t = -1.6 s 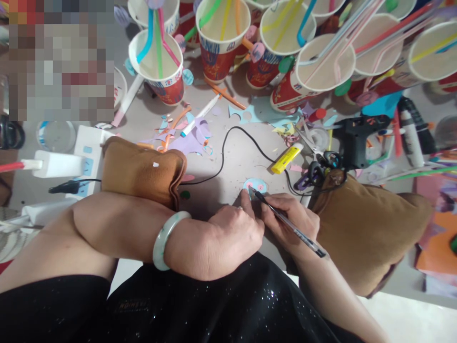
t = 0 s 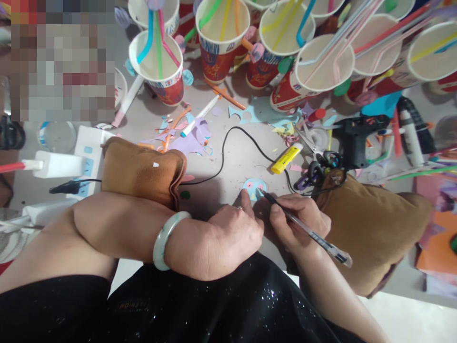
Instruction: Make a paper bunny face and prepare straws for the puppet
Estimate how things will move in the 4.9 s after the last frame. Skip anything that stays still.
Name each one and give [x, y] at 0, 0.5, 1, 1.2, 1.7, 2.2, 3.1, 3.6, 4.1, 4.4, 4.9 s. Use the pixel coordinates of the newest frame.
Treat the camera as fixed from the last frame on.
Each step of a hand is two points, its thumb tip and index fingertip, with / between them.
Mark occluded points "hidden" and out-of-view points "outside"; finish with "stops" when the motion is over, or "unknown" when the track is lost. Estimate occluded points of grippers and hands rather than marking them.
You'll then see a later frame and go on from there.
black gel pen: [303, 227] [309, 227] [307, 226] [307, 227] [304, 226] [308, 226] [306, 226] [306, 225] [307, 226] [307, 226] [301, 236]
right hand: [271, 202]/[274, 201] [277, 201]/[279, 203] [276, 201]/[278, 203] [275, 202]/[278, 204] [273, 201]/[276, 202] [276, 201]/[278, 202] [275, 202]/[279, 204] [275, 201]/[278, 202] [274, 203]/[278, 204] [276, 202]/[279, 203] [263, 212]/[268, 213]

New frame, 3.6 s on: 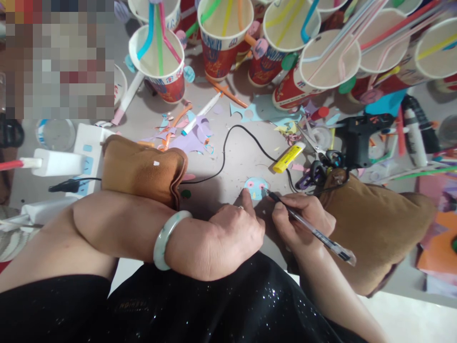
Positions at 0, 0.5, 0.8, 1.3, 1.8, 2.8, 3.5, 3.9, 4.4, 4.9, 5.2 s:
black gel pen: [308, 225] [308, 226] [309, 226] [302, 236] [292, 225] [288, 221] [290, 223] [305, 232] [309, 226] stops
left hand: [246, 223]/[250, 212] [246, 224]/[251, 211] [245, 221]/[251, 210] [243, 220]/[254, 205] [246, 222]/[257, 204] [248, 223]/[258, 204] [248, 225]/[255, 205] [245, 221]/[255, 206] [245, 224]/[251, 211] stops
right hand: [277, 201]/[279, 202] [276, 203]/[279, 203] [277, 202]/[281, 202] [264, 211]/[270, 212] [262, 202]/[266, 203] [261, 202]/[263, 202] [262, 203]/[265, 202] [270, 206]/[273, 207] [276, 200]/[279, 201] stops

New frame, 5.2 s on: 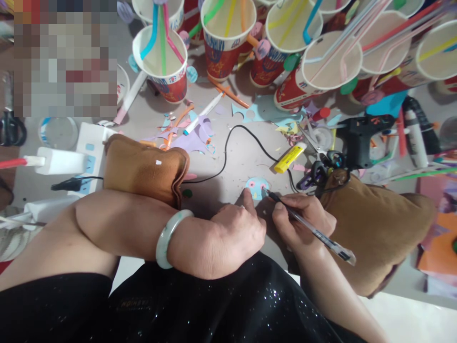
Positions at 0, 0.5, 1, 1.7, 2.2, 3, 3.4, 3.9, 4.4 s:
black gel pen: [308, 225] [310, 226] [294, 224] [320, 229] [342, 212] [325, 199] [309, 202] [307, 194] [303, 192]
left hand: [247, 222]/[253, 209] [247, 222]/[252, 210] [249, 225]/[257, 208] [248, 221]/[253, 209] [242, 214]/[246, 208] [235, 190]/[228, 193] [245, 169]/[244, 167] [245, 156]/[246, 155] [254, 159]/[252, 161]
right hand: [275, 200]/[280, 202] [278, 200]/[282, 202] [265, 203]/[268, 203] [282, 202]/[286, 201] [319, 186]/[323, 178] [317, 186]/[316, 171] [307, 199]/[307, 181] [345, 190]/[322, 168] [336, 186]/[313, 172]

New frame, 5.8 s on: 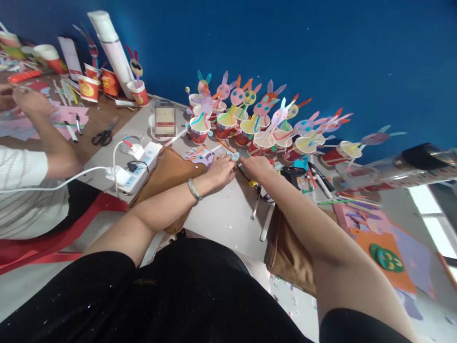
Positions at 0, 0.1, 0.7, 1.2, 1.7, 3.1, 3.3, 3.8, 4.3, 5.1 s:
light blue paper bunny face: hidden hidden [237, 195] [233, 206] [233, 208] [231, 222] stops
left hand: [231, 172]/[234, 172] [229, 171]/[234, 172] [219, 136]/[226, 138] [196, 134]/[200, 133] [204, 167]/[198, 156] [189, 163]/[194, 159] [191, 164]/[196, 161] [216, 214]/[218, 215] [218, 229]/[223, 224] [215, 221]/[226, 219]
right hand: [241, 165]/[239, 162] [242, 165]/[240, 161] [247, 190]/[248, 191] [238, 198]/[235, 200] [239, 201]/[233, 202] [226, 244]/[220, 209] [228, 226]/[228, 194] [236, 223]/[236, 204] [230, 254]/[222, 241] [230, 262]/[228, 243]

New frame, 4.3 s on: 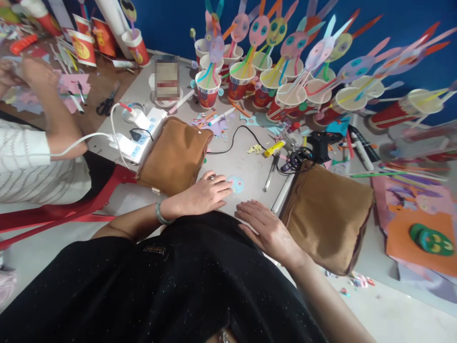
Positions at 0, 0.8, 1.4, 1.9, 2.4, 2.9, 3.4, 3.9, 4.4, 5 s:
left hand: [226, 200]/[232, 195] [224, 192]/[236, 191] [232, 205]/[235, 197] [233, 205]/[236, 195] [233, 213]/[240, 202] [232, 202]/[234, 196] [206, 142]/[211, 131] [188, 120]/[195, 121] [208, 138]/[209, 128] [209, 110]/[210, 109]
right hand: [238, 223]/[230, 211] [238, 231]/[236, 213] [272, 271]/[273, 256] [266, 244]/[263, 234] [255, 224]/[258, 229] [260, 209]/[255, 206] [242, 189]/[238, 188] stops

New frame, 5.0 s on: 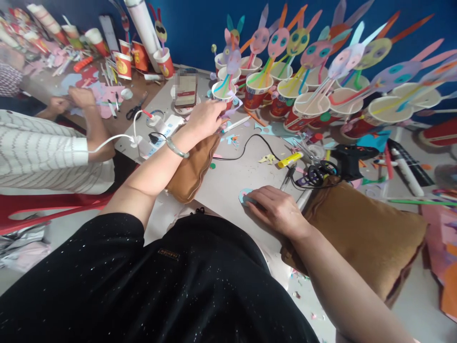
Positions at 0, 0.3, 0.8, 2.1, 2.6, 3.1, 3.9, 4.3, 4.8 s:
left hand: [222, 118]/[224, 117] [207, 125]/[209, 126] [217, 144]/[223, 143] [223, 133]/[227, 135] [225, 134]/[232, 132] [225, 137]/[228, 136] [225, 134]/[230, 133] [227, 133]/[234, 129] [230, 131]/[234, 132]
right hand: [247, 202]/[246, 200] [256, 198]/[247, 193] [257, 195]/[253, 195] [250, 198]/[248, 199] [250, 200]/[247, 186] [252, 196]/[245, 193] stops

